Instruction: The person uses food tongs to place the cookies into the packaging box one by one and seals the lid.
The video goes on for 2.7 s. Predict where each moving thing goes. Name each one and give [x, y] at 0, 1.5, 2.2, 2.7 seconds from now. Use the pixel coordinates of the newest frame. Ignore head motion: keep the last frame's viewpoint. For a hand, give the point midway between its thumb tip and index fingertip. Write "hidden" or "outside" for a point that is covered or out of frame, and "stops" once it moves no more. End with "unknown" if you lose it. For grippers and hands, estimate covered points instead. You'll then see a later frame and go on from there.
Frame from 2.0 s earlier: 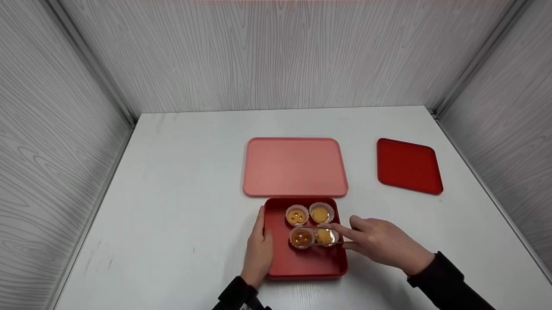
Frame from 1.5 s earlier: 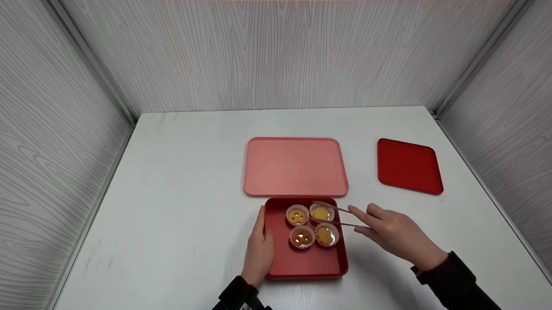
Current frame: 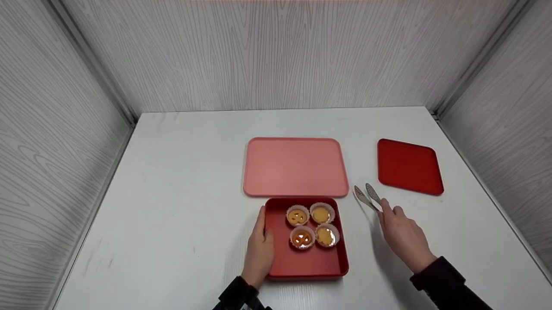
metal food tongs: [374, 203] [365, 196] stops
right hand: [377, 204] [362, 197] [372, 178] [399, 178]

